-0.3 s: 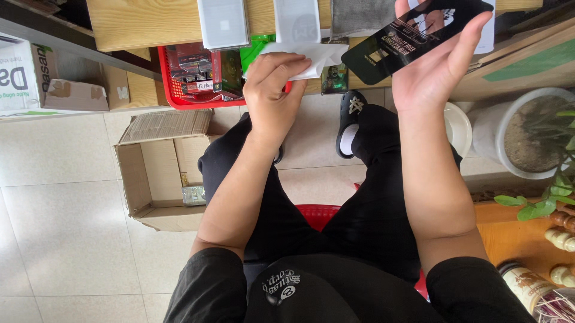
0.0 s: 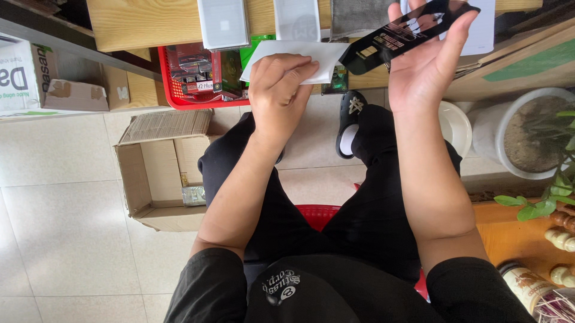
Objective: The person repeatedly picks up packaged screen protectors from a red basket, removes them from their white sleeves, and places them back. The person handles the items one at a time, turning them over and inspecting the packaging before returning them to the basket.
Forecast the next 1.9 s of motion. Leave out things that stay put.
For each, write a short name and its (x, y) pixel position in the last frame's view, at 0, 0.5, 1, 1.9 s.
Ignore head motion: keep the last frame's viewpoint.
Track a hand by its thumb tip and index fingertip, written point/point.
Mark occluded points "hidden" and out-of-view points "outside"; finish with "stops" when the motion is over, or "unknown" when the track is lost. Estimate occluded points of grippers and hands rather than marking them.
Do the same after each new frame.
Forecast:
black screen protector: (407, 36) (401, 34) (358, 47) hidden
white paper sleeve: (296, 59) (295, 62) (314, 72) (309, 81)
left hand: (309, 73)/(316, 70) (311, 73)/(319, 66) (320, 77)/(323, 69) (298, 56)/(297, 64)
right hand: (474, 25)/outside (459, 25)/(447, 6) (377, 60)/(405, 13) (316, 90)/(315, 66)

